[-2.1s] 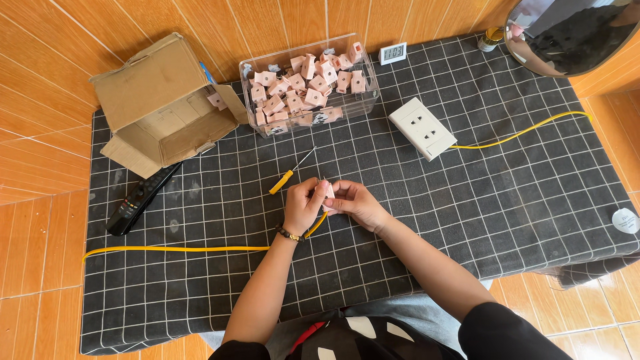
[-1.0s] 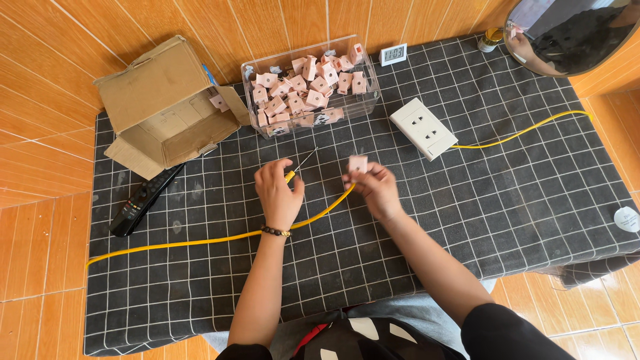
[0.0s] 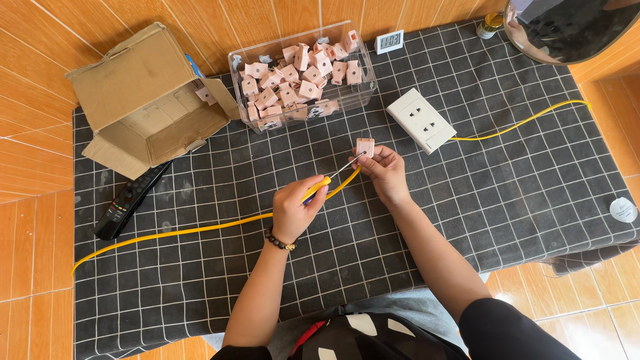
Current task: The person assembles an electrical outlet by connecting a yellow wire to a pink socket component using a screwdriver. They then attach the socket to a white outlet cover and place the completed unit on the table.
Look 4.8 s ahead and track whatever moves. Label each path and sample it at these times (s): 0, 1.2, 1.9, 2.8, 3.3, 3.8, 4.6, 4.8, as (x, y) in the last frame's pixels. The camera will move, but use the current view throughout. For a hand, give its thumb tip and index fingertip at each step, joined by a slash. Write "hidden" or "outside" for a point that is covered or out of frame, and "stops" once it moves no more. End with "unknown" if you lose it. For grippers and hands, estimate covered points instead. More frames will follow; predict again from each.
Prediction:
left hand: (326, 185)/(324, 176) (320, 178)/(321, 169) (315, 177)/(315, 163) (318, 179)/(321, 164) (312, 175)/(313, 162) (317, 175)/(316, 162) (319, 180)/(321, 167) (318, 182)/(323, 169)

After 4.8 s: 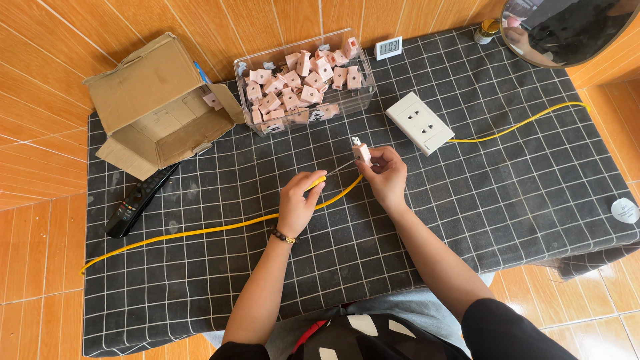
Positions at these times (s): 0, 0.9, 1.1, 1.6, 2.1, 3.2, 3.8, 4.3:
yellow-handled screwdriver: (324, 177) (320, 175) (321, 176) (322, 175) (322, 173) (304, 164) (284, 162) (284, 162)
pink electrical plug: (361, 152) (367, 147) (367, 147) (366, 147) (362, 151) (357, 153) (359, 158) (347, 171)
yellow plug wire: (226, 227) (225, 224) (226, 224) (226, 221) (225, 220) (227, 225) (224, 226) (207, 212)
left hand: (321, 182)/(325, 170) (321, 181)/(321, 171) (324, 182)/(323, 172) (326, 184)/(325, 176) (323, 182)/(324, 175) (301, 173)/(298, 163) (348, 201)/(356, 201) (340, 191)/(329, 167)
right hand: (356, 161)/(366, 152) (359, 153)/(362, 146) (359, 153)/(362, 145) (358, 154)/(362, 146) (351, 157)/(362, 149) (357, 153)/(358, 152) (364, 154)/(361, 134) (352, 166)/(345, 162)

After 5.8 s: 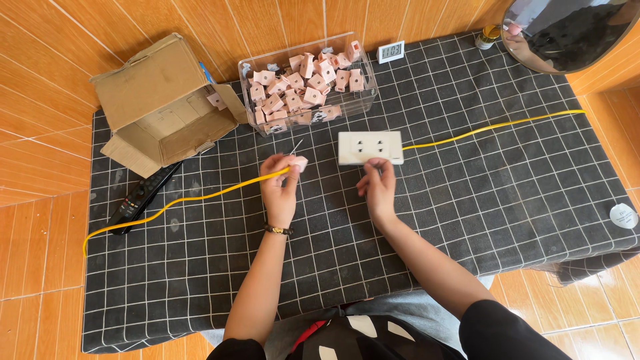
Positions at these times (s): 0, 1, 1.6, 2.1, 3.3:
pink electrical plug: (298, 164) (321, 174) (317, 174) (317, 170) (320, 165)
yellow plug wire: (180, 200) (195, 215) (197, 213) (197, 208) (196, 206)
white outlet box with yellow cord: (370, 147) (334, 175) stops
left hand: (297, 163)/(294, 155) (328, 167)/(316, 173) (332, 193)/(320, 165) (330, 195)/(315, 155) (331, 193)/(315, 151)
right hand: (370, 162)/(370, 159) (332, 199)/(332, 195) (338, 196)/(332, 190) stops

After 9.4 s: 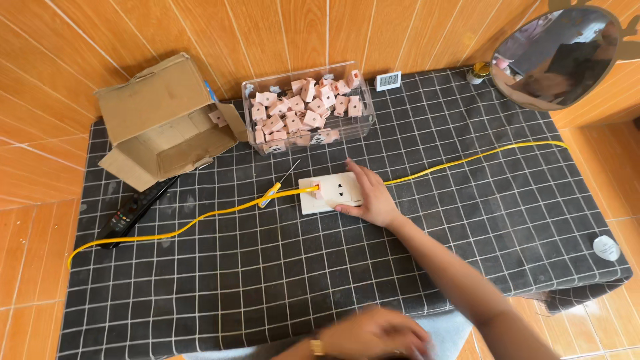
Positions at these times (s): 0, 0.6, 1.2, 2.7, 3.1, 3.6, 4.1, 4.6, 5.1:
pink electrical plug: (317, 189) (317, 189) (317, 189) (317, 189) (317, 189) (317, 189) (331, 181) (339, 186) (339, 186)
left hand: (418, 349)/(430, 344) (327, 215)/(299, 165) (329, 210)/(311, 164) (329, 209)/(315, 167) (328, 210)/(316, 172) (330, 209)/(314, 165) (334, 181)/(335, 170) (341, 194)/(343, 172) (332, 210)/(317, 169)
right hand: (333, 210)/(345, 160) (335, 209)/(338, 169) (335, 208)/(339, 165) (334, 208)/(341, 163) (336, 207)/(339, 167) (335, 208)/(347, 156) (334, 208)/(337, 170) (335, 210)/(339, 173) (335, 210)/(342, 162)

